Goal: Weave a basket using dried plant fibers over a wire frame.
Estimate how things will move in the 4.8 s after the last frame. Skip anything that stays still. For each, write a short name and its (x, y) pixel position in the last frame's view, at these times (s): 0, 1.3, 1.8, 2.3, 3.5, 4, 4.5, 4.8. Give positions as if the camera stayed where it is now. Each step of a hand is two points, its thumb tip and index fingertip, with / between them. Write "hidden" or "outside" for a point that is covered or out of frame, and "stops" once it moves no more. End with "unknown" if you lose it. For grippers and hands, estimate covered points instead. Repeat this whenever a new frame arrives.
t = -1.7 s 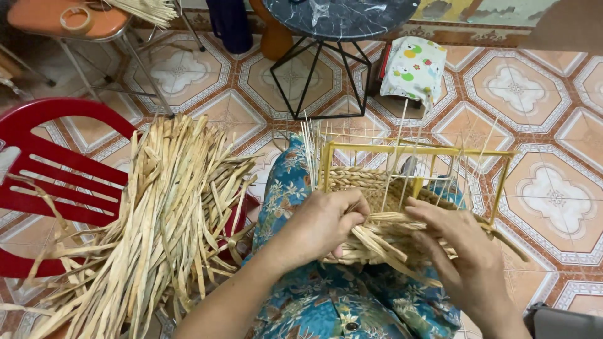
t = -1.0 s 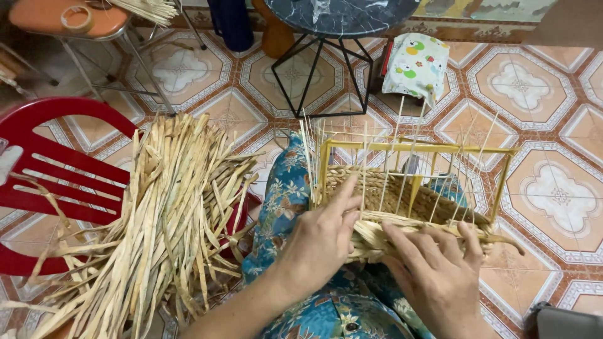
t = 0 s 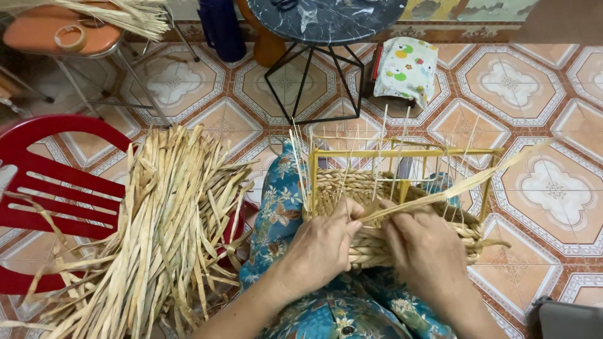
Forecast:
long dried fiber strand: hidden hidden hidden hidden hidden hidden (173, 224) (304, 261)
left hand: (356, 222)/(357, 214) (351, 207)/(355, 197) (383, 236)/(386, 221) (368, 221)/(370, 216) (180, 204)/(178, 194) (189, 216)/(179, 212) (182, 212)/(184, 201) (295, 310)/(300, 302)
right hand: (388, 225)/(383, 201) (416, 246)/(420, 224) (423, 238)/(420, 220) (404, 209)/(397, 198) unknown

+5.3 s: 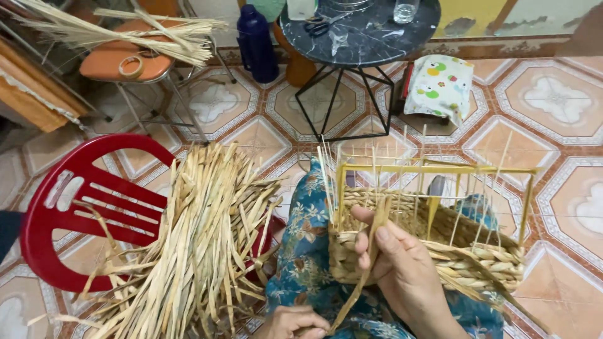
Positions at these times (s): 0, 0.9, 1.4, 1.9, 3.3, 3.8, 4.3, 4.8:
long dried fiber strand: (370, 259) (495, 282) (386, 275) (398, 273) (527, 158) (369, 150) (378, 210) (463, 243)
left hand: (321, 331)/(323, 329) (418, 243)/(415, 227) (406, 257)/(406, 251) (411, 258)/(408, 249) (426, 256)/(415, 244) (424, 242)/(423, 242) (428, 246)/(421, 242) (410, 235)/(411, 214)
right hand: (384, 230)/(358, 213) (537, 304)/(530, 276) (439, 252)/(441, 240) (418, 249)/(424, 236) (436, 248)/(433, 231) (436, 228)/(437, 228) (454, 248)/(450, 229) (492, 275)/(482, 268)

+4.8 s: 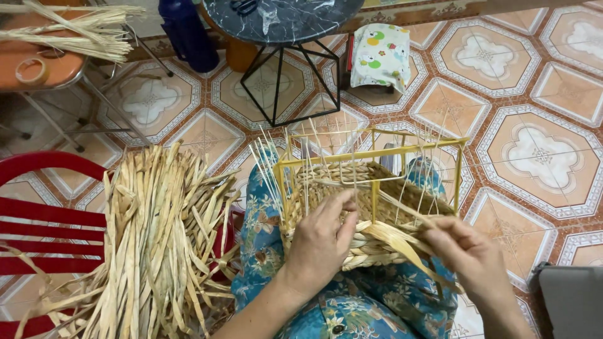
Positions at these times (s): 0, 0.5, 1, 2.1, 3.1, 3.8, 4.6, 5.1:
long dried fiber strand: (410, 211) (491, 218) (448, 223) (402, 279) (406, 283) (476, 264) (499, 137) (497, 231)
left hand: (353, 215)/(352, 194) (363, 230)/(391, 205) (394, 225)/(386, 224) (386, 217)/(381, 213) (400, 229)/(410, 211) (389, 209)/(391, 211) (398, 218)/(399, 214) (419, 222)/(422, 217)
right hand: (438, 236)/(430, 230) (510, 251)/(497, 233) (437, 242)/(431, 219) (469, 228)/(448, 238) (437, 235)/(440, 210) (426, 262)/(434, 242) (438, 221)/(429, 216) (440, 231)/(443, 206)

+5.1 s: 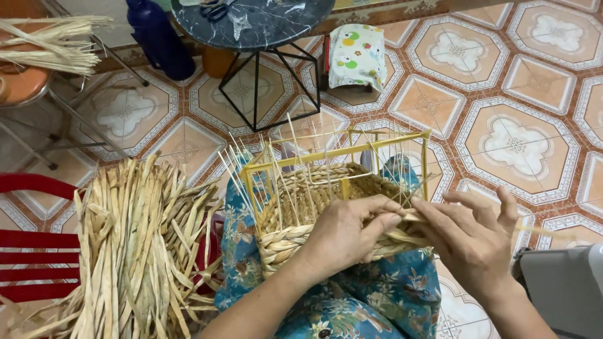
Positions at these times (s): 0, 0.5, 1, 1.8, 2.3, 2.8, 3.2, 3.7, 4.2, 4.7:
long dried fiber strand: (471, 221) (448, 208) (460, 228) (470, 189) (488, 160) (417, 173) (419, 170) (425, 211) (448, 209) (436, 209)
left hand: (396, 217)/(400, 212) (360, 212)/(353, 201) (393, 213)/(388, 204) (386, 217)/(388, 216) (393, 212)/(388, 210) (389, 209)/(386, 204) (388, 211)/(387, 203) (403, 217)/(408, 209) (387, 207)/(382, 194) (394, 207)/(394, 199)
right hand: (418, 224)/(419, 199) (449, 227)/(454, 210) (434, 245)/(421, 229) (435, 198)/(424, 194) (483, 220)/(489, 179) (437, 214)/(438, 202) (423, 210)/(418, 205) (424, 219)/(428, 193) (450, 219)/(451, 211) (438, 215)/(434, 201)

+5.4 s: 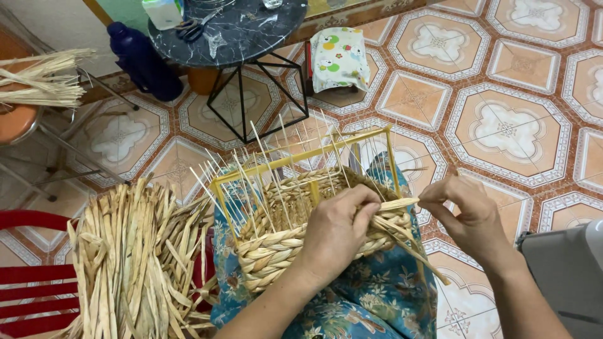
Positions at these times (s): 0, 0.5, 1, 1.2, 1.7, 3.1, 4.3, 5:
left hand: (377, 206)/(376, 205) (369, 209)/(372, 203) (370, 203)/(372, 203) (372, 204)/(372, 204) (388, 216)/(380, 207) (369, 187)/(370, 181) (399, 209)/(389, 207) (385, 190)/(389, 194)
right hand: (422, 206)/(426, 202) (422, 211)/(414, 212) (430, 224)/(432, 208) (395, 248)/(409, 230) (409, 215)/(408, 202) (411, 210)/(409, 204) (415, 198)/(411, 183) (415, 180)/(409, 173)

